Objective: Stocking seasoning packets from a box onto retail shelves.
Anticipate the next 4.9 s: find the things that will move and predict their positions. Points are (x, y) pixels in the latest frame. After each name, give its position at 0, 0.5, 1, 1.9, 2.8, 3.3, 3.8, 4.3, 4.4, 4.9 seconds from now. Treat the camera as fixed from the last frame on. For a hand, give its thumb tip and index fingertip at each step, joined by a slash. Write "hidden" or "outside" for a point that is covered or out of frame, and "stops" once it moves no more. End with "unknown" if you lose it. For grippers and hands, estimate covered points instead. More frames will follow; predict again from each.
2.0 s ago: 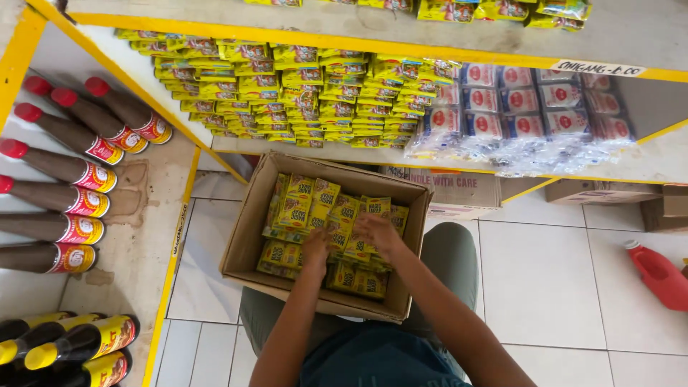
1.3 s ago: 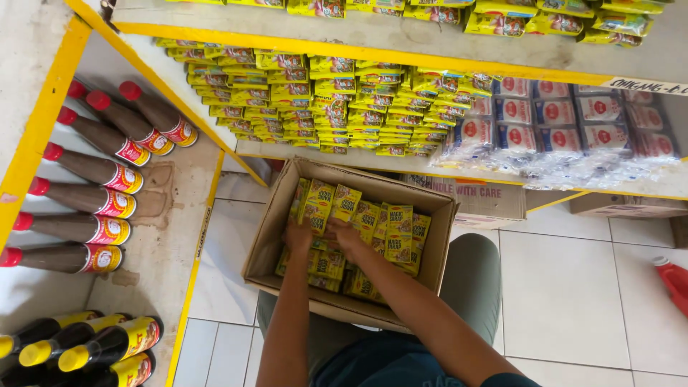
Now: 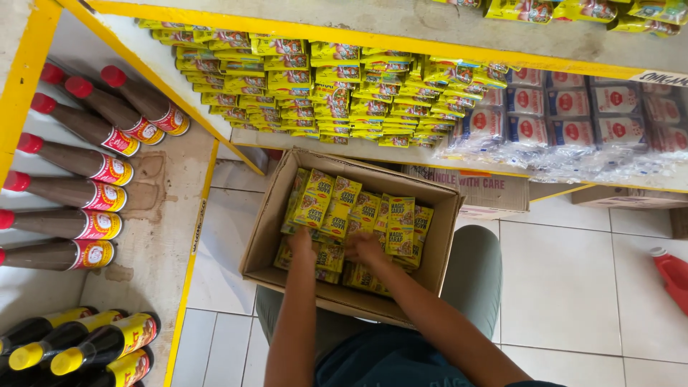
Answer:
yellow Magic Sarap packet strip: (340, 206) (346, 208) (359, 218) (398, 219) outside outside outside outside outside hidden
left hand: (305, 220)/(303, 228) (338, 224)/(338, 228) (346, 238)/(336, 236) (368, 233)/(356, 207) outside outside outside outside outside (289, 213)/(292, 209)
right hand: (351, 238)/(346, 238) (353, 226)/(350, 222) (388, 198)/(383, 197) (412, 229)/(403, 196) outside outside outside outside outside (335, 178)/(322, 174)

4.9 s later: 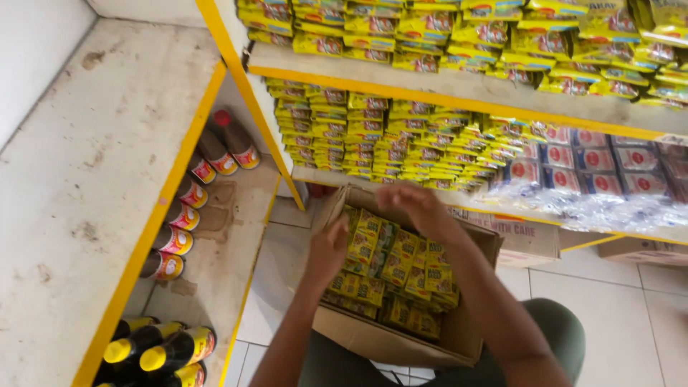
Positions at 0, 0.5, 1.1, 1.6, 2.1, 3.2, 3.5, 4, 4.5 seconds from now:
yellow Magic Sarap packet strip: (356, 287) (356, 287) (361, 280) (361, 284) (388, 289) (381, 289) (378, 286) (356, 171) outside
left hand: (345, 230)/(346, 228) (345, 271)/(342, 272) (326, 260)/(325, 259) (337, 274)/(333, 274) (370, 292)/(365, 282) (364, 303)/(354, 275) (361, 300)/(351, 274) (331, 203)/(317, 170) outside
right hand: (394, 199)/(382, 195) (379, 287)/(380, 295) (360, 271)/(366, 284) (356, 284)/(369, 285) (396, 293)/(395, 284) (391, 303)/(388, 281) (387, 301)/(385, 276) (383, 203)/(385, 169) outside

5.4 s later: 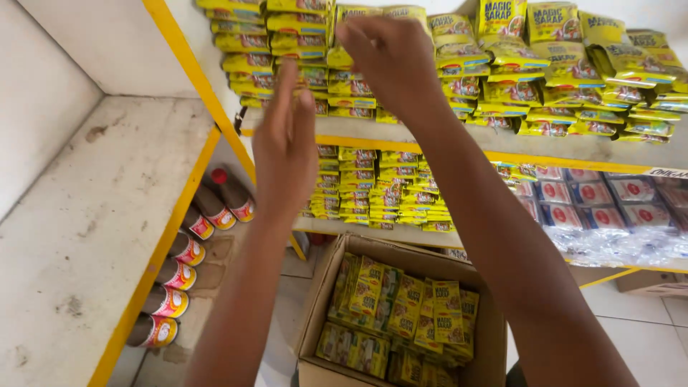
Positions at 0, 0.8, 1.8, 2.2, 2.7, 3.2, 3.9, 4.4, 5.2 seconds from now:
yellow Magic Sarap packet strip: (419, 371) hidden (410, 326) (403, 317) (388, 296) (425, 69) outside outside hidden
left hand: (307, 95)/(288, 62) (391, 364)/(385, 359) (402, 345)/(399, 329) (395, 331)/(395, 328) (374, 339)/(362, 304) (368, 119)/(359, 88) outside outside (353, 307)/(353, 305)
right hand: (342, 27)/(349, 49) (412, 380)/(404, 368) (420, 303)/(417, 291) (419, 328)/(416, 303) (406, 307)/(402, 284) (429, 89)/(426, 69) outside/(390, 4) outside/(383, 5) (416, 319)/(412, 314)

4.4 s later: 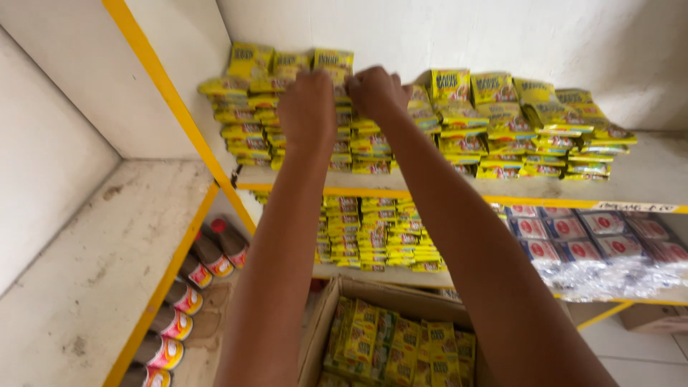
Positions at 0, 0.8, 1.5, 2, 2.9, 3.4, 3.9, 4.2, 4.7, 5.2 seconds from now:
yellow Magic Sarap packet strip: (334, 70) hidden hidden hidden hidden hidden (317, 81) stops
yellow Magic Sarap packet strip: (462, 367) (462, 367) (462, 367) (456, 382) (450, 384) outside outside outside (443, 319) (388, 88)
left hand: (318, 87)/(320, 91) (346, 370)/(348, 368) outside outside outside outside (355, 377)/(339, 373) (371, 384)/(339, 359) (377, 281)/(356, 242) (355, 98)/(350, 88)
right hand: (347, 81)/(350, 91) (414, 382)/(410, 376) (439, 362)/(452, 344) (434, 358)/(440, 353) (441, 376)/(436, 359) (437, 360)/(444, 355) (430, 378)/(415, 357) (401, 383)/(394, 356) (414, 306)/(420, 264) (389, 120)/(397, 118)

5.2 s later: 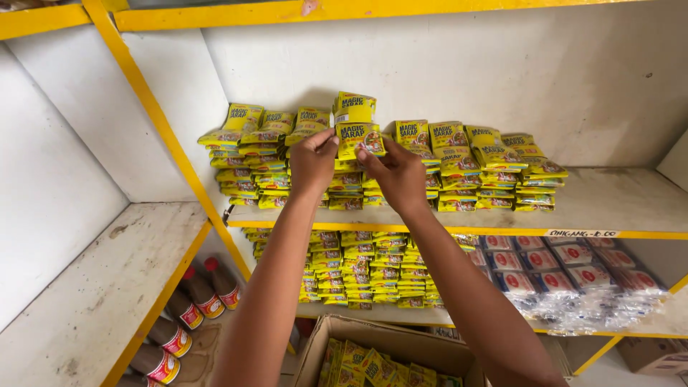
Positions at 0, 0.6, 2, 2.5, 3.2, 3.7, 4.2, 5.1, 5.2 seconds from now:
yellow Magic Sarap packet strip: (357, 127) (346, 117) hidden hidden hidden hidden (337, 123) stops
yellow Magic Sarap packet strip: hidden hidden outside outside outside outside outside (390, 167) (387, 149)
left hand: (337, 137)/(334, 129) (346, 118)/(346, 133) outside outside outside outside outside (372, 187)/(365, 175) (369, 155)/(365, 149)
right hand: (361, 151)/(369, 151) (347, 132)/(366, 146) (424, 385)/(417, 361) outside/(419, 378) outside/(430, 378) outside/(434, 383) outside (411, 192)/(412, 176) (407, 161)/(407, 153)

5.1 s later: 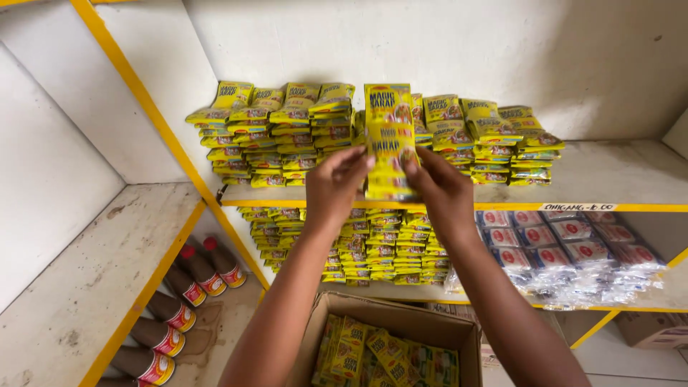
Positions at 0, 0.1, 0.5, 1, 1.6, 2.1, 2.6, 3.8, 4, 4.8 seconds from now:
yellow Magic Sarap packet strip: (389, 140) (386, 120) (376, 96) (374, 95) (371, 113) stops
bunch of yellow Magic Sarap packets: (349, 348) (349, 348) (349, 348) (349, 348) (349, 348) (358, 356) (354, 348) (373, 359) (377, 365) (381, 365)
left hand: (371, 161)/(364, 149) (368, 127)/(364, 122) (366, 111)/(353, 105) (374, 125)/(365, 123) (346, 239)/(356, 229) (347, 364)/(330, 361) (360, 365)/(354, 367) (362, 359)/(357, 347) (369, 360)/(369, 353) (381, 361)/(372, 335)
right hand: (411, 165)/(413, 149) (407, 133)/(408, 125) (386, 101)/(393, 103) (385, 105)/(393, 110) (409, 215)/(408, 205) (376, 365)/(372, 366) (369, 365)/(365, 359) (391, 360)/(374, 351) (394, 365)/(374, 357) (382, 385)/(383, 358)

